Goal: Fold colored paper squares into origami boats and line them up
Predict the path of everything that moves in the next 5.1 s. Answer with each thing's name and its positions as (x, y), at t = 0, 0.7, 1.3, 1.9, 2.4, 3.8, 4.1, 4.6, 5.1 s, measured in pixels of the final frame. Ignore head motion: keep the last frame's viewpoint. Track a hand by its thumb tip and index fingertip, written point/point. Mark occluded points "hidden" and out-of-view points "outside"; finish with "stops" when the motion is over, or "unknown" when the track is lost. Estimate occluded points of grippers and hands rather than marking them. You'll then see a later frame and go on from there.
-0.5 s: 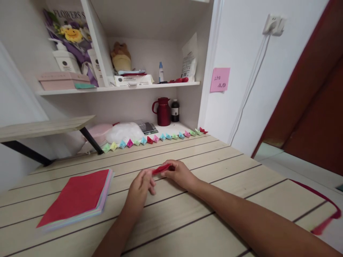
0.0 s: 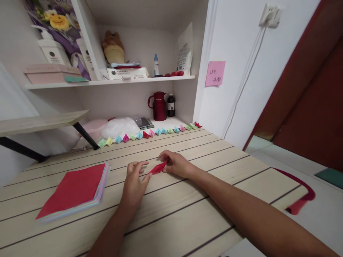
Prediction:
red origami boat: (158, 168) (158, 169) (161, 172) (162, 172) (162, 176) (156, 168) stops
left hand: (150, 173)/(150, 165) (153, 178)/(155, 179) (160, 180)/(161, 183) (157, 180)/(159, 183) (158, 181)/(160, 184) (142, 172)/(142, 163) (145, 173)/(145, 162) (145, 172)/(144, 162) (144, 171)/(146, 166)
right hand: (164, 172)/(159, 160) (163, 166)/(160, 162) (163, 168)/(160, 167) (163, 177)/(157, 171) (161, 171)/(160, 174) (170, 169)/(163, 161) (169, 169)/(164, 162) (169, 168)/(164, 164) (167, 170)/(165, 168)

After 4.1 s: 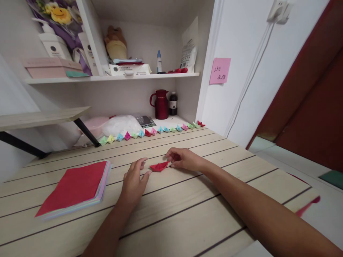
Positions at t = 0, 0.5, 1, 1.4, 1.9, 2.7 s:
left hand: (148, 171)/(147, 159) (148, 170)/(146, 159) (147, 169)/(148, 164) (149, 170)/(150, 168) (152, 175)/(157, 175) (150, 171)/(153, 172)
right hand: (172, 167)/(166, 160) (172, 166)/(167, 162) (170, 169)/(168, 166) (169, 171)/(167, 168) (168, 167)/(167, 164) (159, 181)/(164, 173)

